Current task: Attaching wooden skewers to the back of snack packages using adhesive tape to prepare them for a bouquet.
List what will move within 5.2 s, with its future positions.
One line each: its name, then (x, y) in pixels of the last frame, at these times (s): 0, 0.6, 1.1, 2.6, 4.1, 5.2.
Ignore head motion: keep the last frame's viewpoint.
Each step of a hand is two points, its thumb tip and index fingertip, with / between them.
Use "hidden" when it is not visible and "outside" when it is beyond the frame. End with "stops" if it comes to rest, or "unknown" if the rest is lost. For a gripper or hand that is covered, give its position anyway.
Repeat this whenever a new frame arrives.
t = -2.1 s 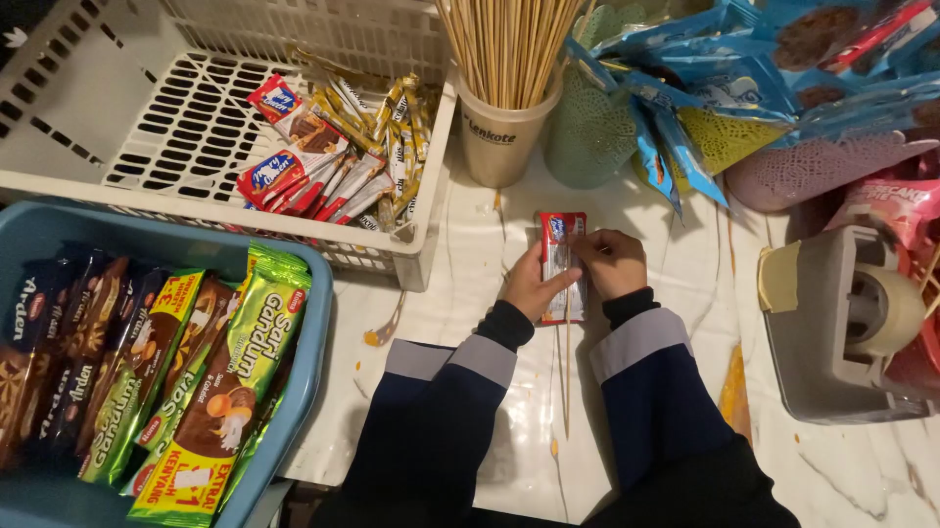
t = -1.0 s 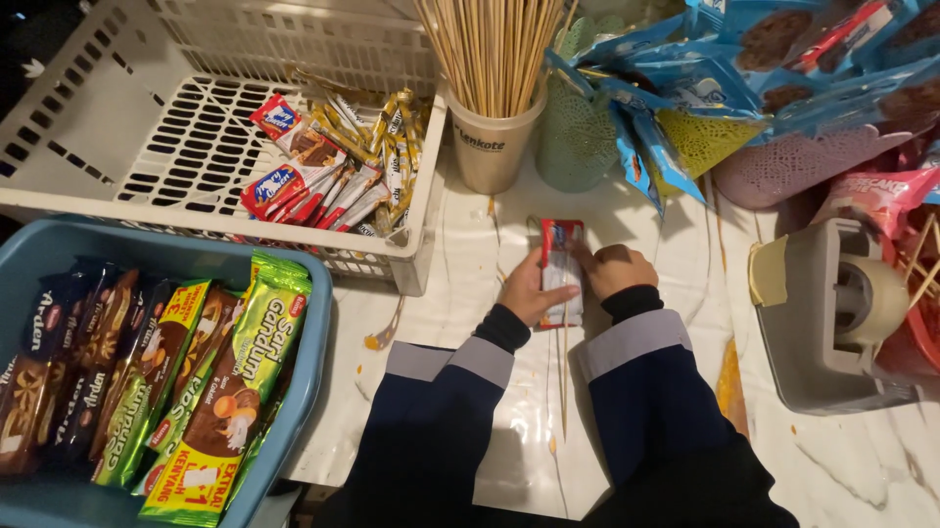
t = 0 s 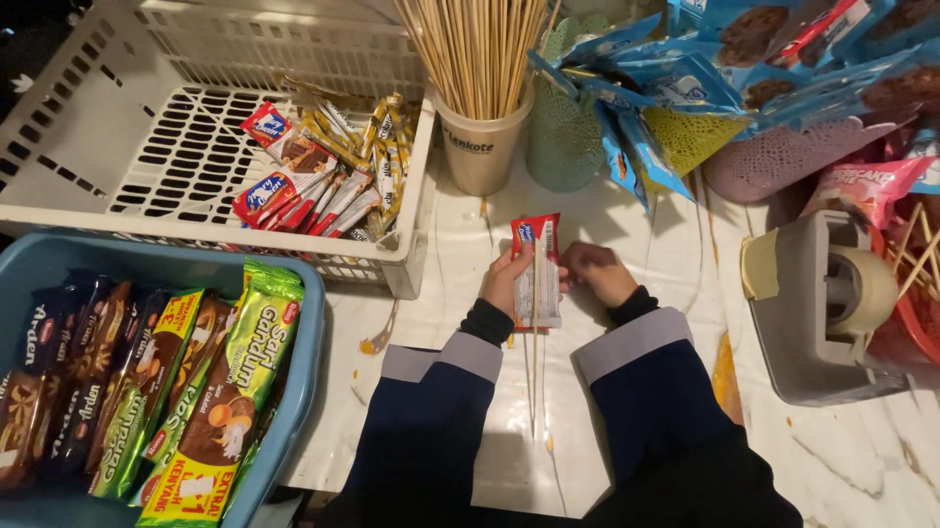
red and white chocolate packet: (536, 273) (567, 316) outside hidden hidden outside
red and white chocolate packet: hidden hidden hidden hidden (442, 204) (553, 273)
left hand: (527, 243)/(546, 247) (563, 279)/(576, 303) (551, 265)/(569, 276) (352, 91)/(346, 77) (408, 229)/(449, 227) (502, 279)/(513, 274)
right hand: (561, 271)/(558, 272) (585, 284)/(582, 274) outside (556, 301)/(551, 298) (568, 292)/(562, 272) (586, 293)/(591, 272)

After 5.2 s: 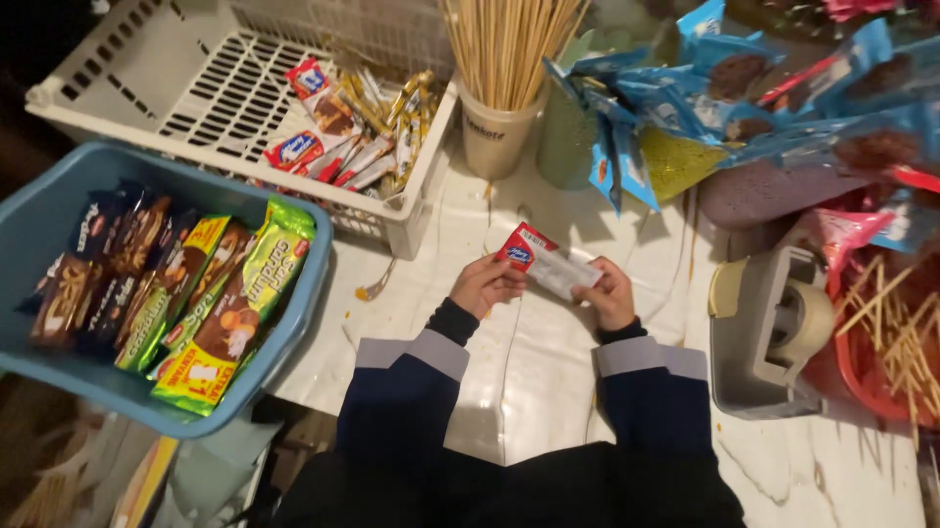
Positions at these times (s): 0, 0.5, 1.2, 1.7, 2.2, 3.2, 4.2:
red and white chocolate packet: (549, 264) (540, 280) (556, 296) (555, 296) (561, 287) (564, 283) (560, 258)
wooden skewer: hidden hidden hidden hidden hidden (549, 349) (550, 318)
left hand: (502, 261)/(513, 259) (506, 260)/(519, 260) (524, 54)/(528, 3) (511, 54)/(523, 7) outside (569, 270)/(557, 219) (559, 264)/(568, 240)
right hand: (576, 287)/(584, 269) (558, 296)/(552, 290) (561, 299)/(554, 282) (562, 298)/(555, 283) (562, 302)/(563, 279) (557, 301)/(566, 269) (553, 303)/(568, 281)

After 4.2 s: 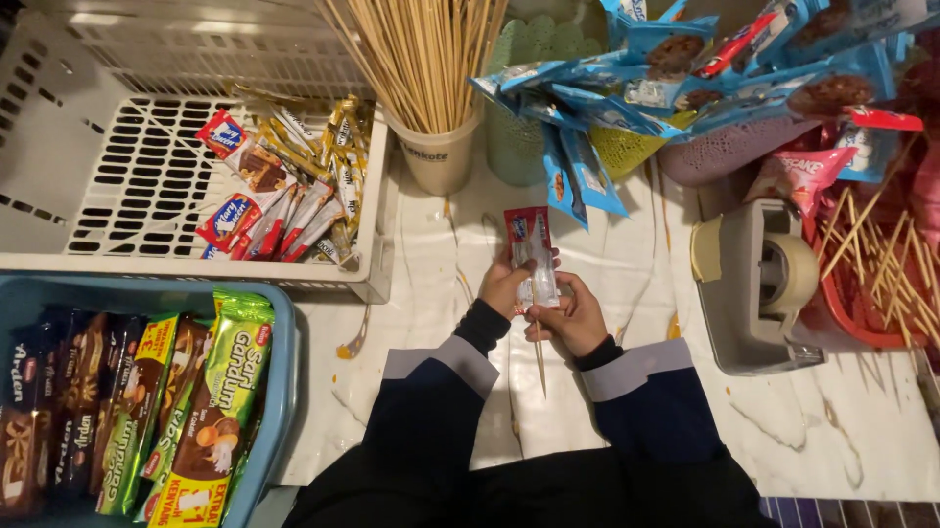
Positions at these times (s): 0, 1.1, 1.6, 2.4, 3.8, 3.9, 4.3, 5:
piece of clear tape: hidden hidden (796, 363) (754, 377) (541, 244) (541, 243) (541, 243) hidden
right hand: (536, 308)/(545, 278) (809, 334)/(805, 344) (833, 372)/(827, 382) (786, 377)/(761, 382) (548, 238)/(547, 234) (548, 236)/(547, 234) (542, 235)/(555, 235) (550, 228)/(555, 227)

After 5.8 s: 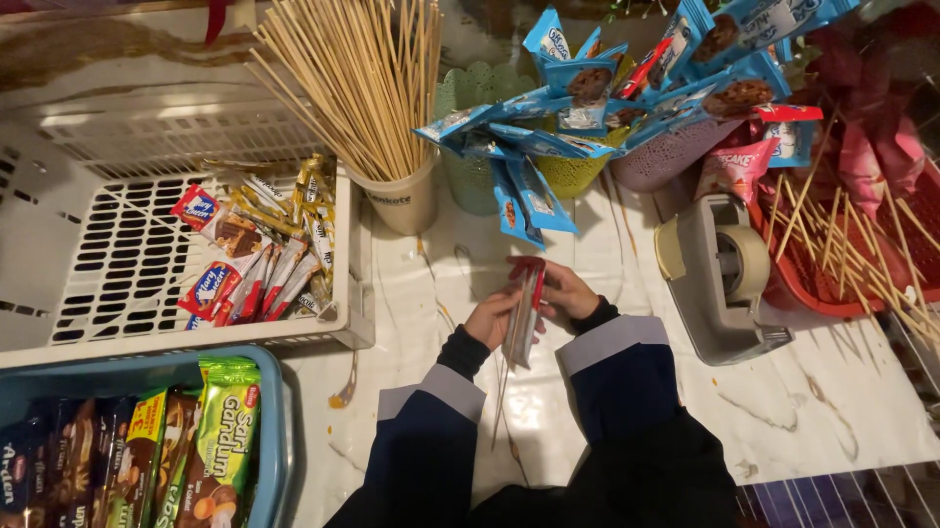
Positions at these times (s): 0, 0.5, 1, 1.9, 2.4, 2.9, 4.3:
red and white chocolate packet: (523, 311) (731, 260) (894, 150) (760, 112) stops
left hand: (516, 289)/(539, 289) (520, 284)/(539, 287) (520, 284)/(537, 285) (524, 288)/(537, 285) (331, 272)/(338, 261) (263, 249)/(250, 252) (294, 218)/(293, 204)
right hand: (536, 291)/(512, 264) (766, 244)/(786, 229) outside (760, 159)/(846, 130) (502, 296)/(497, 286) stops

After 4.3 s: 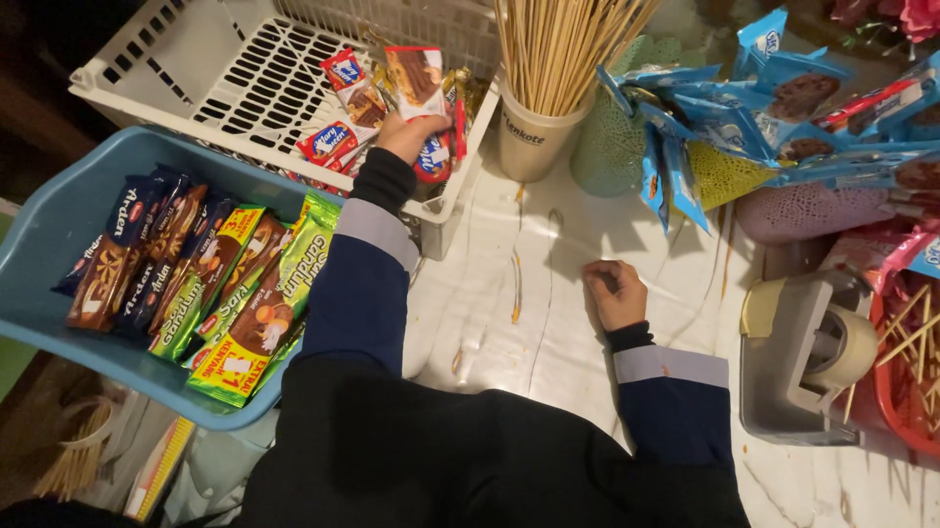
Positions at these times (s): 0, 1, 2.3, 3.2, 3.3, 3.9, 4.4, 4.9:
red and white chocolate packet: (425, 111) (563, 249) (584, 273) (585, 275) (587, 276) (590, 267) stops
wooden skewer: hidden hidden hidden hidden hidden (532, 171) (559, 331) (563, 330)
left hand: (443, 120)/(448, 107) (560, 249)/(564, 230) (547, 105)/(562, 65) (578, 42)/(584, 3) (584, 29)/(583, 8) (506, 85)/(492, 55) (590, 251)/(593, 234) (601, 261)/(596, 232)
right hand: (594, 277)/(591, 268) (593, 280)/(587, 266) (595, 279)/(616, 243) stops

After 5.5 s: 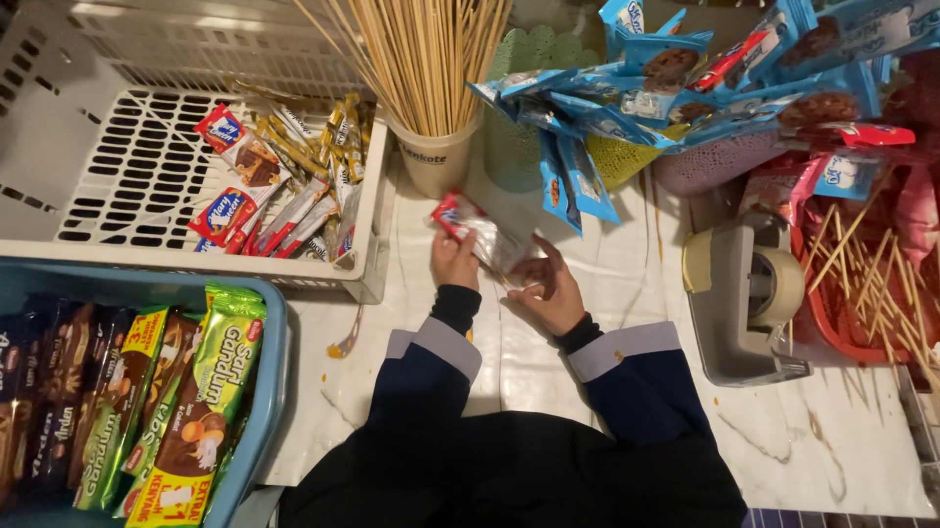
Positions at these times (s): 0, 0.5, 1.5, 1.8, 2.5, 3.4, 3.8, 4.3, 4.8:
red and white chocolate packet: (482, 238) (490, 240) (494, 247) (495, 248) (496, 248) (495, 247) (495, 248) (518, 258) (540, 273)
wooden skewer: (517, 290) (510, 290) (511, 310) (513, 309) (514, 310) (514, 311) (514, 311) (525, 329) (541, 343)
piece of clear tape: hidden hidden hidden hidden (787, 365) (755, 386) (749, 387) (646, 320) (546, 254)
left hand: (476, 231)/(462, 216) (487, 234)/(471, 214) (488, 239)/(476, 220) (491, 239)/(478, 219) (492, 240)/(481, 220) (492, 240)/(482, 221) (491, 240)/(482, 222) (507, 249)/(504, 227) (540, 267)/(531, 236)
right hand: (514, 295)/(535, 235) (510, 302)/(509, 285) (796, 340)/(790, 347) (799, 342)/(796, 353) (820, 383)/(819, 395) (786, 385)/(765, 394) (757, 391)/(747, 397) (693, 365)/(687, 366) (558, 255)/(557, 256)

